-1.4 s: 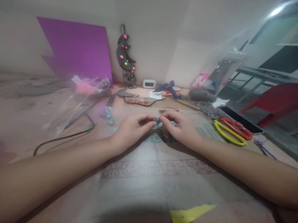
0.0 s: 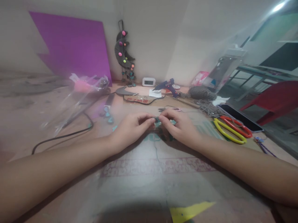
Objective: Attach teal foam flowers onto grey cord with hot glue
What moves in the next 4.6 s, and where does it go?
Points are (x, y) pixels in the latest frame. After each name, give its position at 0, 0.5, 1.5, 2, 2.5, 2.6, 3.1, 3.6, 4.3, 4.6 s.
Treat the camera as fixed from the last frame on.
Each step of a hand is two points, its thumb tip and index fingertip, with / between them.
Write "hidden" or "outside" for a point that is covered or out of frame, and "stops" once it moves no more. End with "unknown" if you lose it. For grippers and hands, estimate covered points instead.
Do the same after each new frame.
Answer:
teal foam flower on grey cord: (157, 120) (156, 118) (157, 119) (157, 118) (156, 118) (156, 117) (154, 115) (154, 114) (155, 116) (157, 118)
left hand: (155, 120)/(157, 124) (155, 119)/(155, 123) (156, 121)/(156, 125) (155, 121)/(155, 126) (155, 120)/(153, 126) (155, 120)/(153, 126) (155, 117)/(151, 123) (153, 116)/(150, 122) (154, 118)/(152, 123) (155, 121)/(154, 126)
right hand: (160, 117)/(162, 124) (160, 119)/(161, 121) (160, 116)/(161, 119) (161, 115)/(163, 118) (161, 118)/(159, 114) (161, 118)/(159, 113) (165, 120)/(162, 120) (162, 115)/(164, 104) (161, 116)/(161, 116) (159, 117)/(161, 121)

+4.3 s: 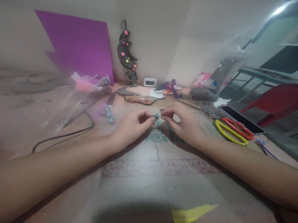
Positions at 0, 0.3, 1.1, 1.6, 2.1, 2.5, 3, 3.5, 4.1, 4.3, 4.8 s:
teal foam flower on grey cord: (156, 116) (158, 119) (159, 121) (159, 120) (158, 120) (159, 119) (157, 121) (158, 121) (157, 122) stops
left hand: (156, 118)/(153, 124) (157, 122)/(155, 126) (159, 122)/(159, 127) (156, 121)/(157, 125) (156, 120)/(158, 125) (156, 120)/(157, 123) (157, 118)/(154, 124) (156, 118)/(155, 123) (155, 119)/(155, 124) (155, 118)/(156, 121) (155, 120)/(154, 125)
right hand: (163, 117)/(162, 116) (161, 118)/(162, 122) (160, 120)/(161, 123) (162, 119)/(158, 116) (160, 117)/(158, 117) (158, 117)/(160, 122) (158, 119)/(161, 125) (159, 119)/(161, 127) (159, 121)/(158, 125) stops

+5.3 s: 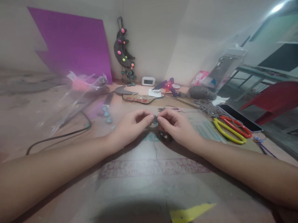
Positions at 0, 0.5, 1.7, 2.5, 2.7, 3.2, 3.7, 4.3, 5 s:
teal foam flower on grey cord: (156, 118) (154, 119) (156, 117) (155, 118) (156, 118) (155, 116) (153, 112) (152, 112) (151, 110)
blue hot glue gun: (166, 84) (166, 84) (166, 84) (169, 80) (176, 74) (195, 94) (184, 110) (186, 109) (181, 108)
left hand: (154, 117)/(154, 122) (154, 118)/(153, 122) (153, 118)/(152, 118) (155, 122)/(148, 119) (157, 119)/(150, 119) (154, 116)/(148, 117) (157, 113)/(149, 115) (150, 114)/(147, 115) (149, 111)/(145, 113)
right hand: (158, 119)/(157, 123) (156, 121)/(157, 119) (180, 92)/(182, 91) (168, 89)/(170, 87) (173, 83)/(174, 85) (177, 99)/(175, 108) (166, 115)/(160, 118) (171, 112)/(170, 114) (169, 114)/(169, 115)

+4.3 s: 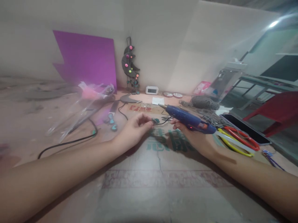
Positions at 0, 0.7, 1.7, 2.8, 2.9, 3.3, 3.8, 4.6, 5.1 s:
teal foam flower on grey cord: (156, 121) (155, 119) (153, 117) stops
blue hot glue gun: (190, 120) (185, 120) (181, 126) stops
right hand: (174, 122)/(174, 123) (173, 124)/(173, 124) (172, 130)/(178, 133) (172, 129)/(176, 131) (172, 129)/(175, 130) (172, 129)/(174, 130) (171, 129)/(176, 132) (173, 129)/(176, 132) (171, 128)/(177, 133)

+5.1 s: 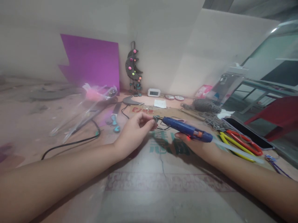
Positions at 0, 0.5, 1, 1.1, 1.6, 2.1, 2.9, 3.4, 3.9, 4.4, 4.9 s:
teal foam flower on grey cord: (156, 118) (155, 118) (159, 122) (160, 122) (160, 126) (161, 126) (161, 124) (162, 128) (163, 130) (164, 129) (162, 126)
blue hot glue gun: (186, 129) (187, 129) hidden hidden (176, 89) (171, 97) stops
left hand: (155, 120)/(152, 122) (154, 119)/(151, 121) (158, 124)/(154, 126) (158, 124)/(154, 126) (158, 126)/(155, 128) (158, 127)/(155, 128) (159, 126)/(155, 128) (161, 130)/(158, 131) (162, 132)/(160, 134) (163, 132)/(161, 133) (160, 128)/(158, 130)
right hand: (173, 131)/(179, 136) (174, 131)/(178, 133) (197, 108)/(191, 114) (198, 105)/(193, 108) (169, 97)/(170, 98) (164, 96)/(165, 97) (172, 111)/(171, 113) (164, 130)/(163, 130) (165, 131)/(163, 130) (165, 132)/(165, 130) (163, 134)/(165, 124)

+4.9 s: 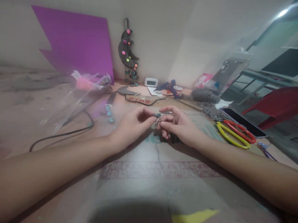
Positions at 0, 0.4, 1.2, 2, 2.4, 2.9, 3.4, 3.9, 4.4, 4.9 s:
left hand: (156, 118)/(154, 120) (155, 117)/(153, 119) (157, 119)/(154, 120) (159, 121)/(155, 122) (157, 122)/(155, 123) (160, 123)/(156, 123) (160, 123)/(157, 123) (161, 122)/(158, 123) (159, 120)/(155, 126) (160, 119)/(157, 122)
right hand: (159, 123)/(161, 114) (161, 121)/(163, 118) (162, 120)/(163, 120) (163, 118)/(166, 121) (161, 123)/(163, 127) (162, 120)/(166, 123) (162, 120)/(164, 120) (163, 120)/(163, 122) (161, 122)/(162, 124) (161, 122)/(163, 125)

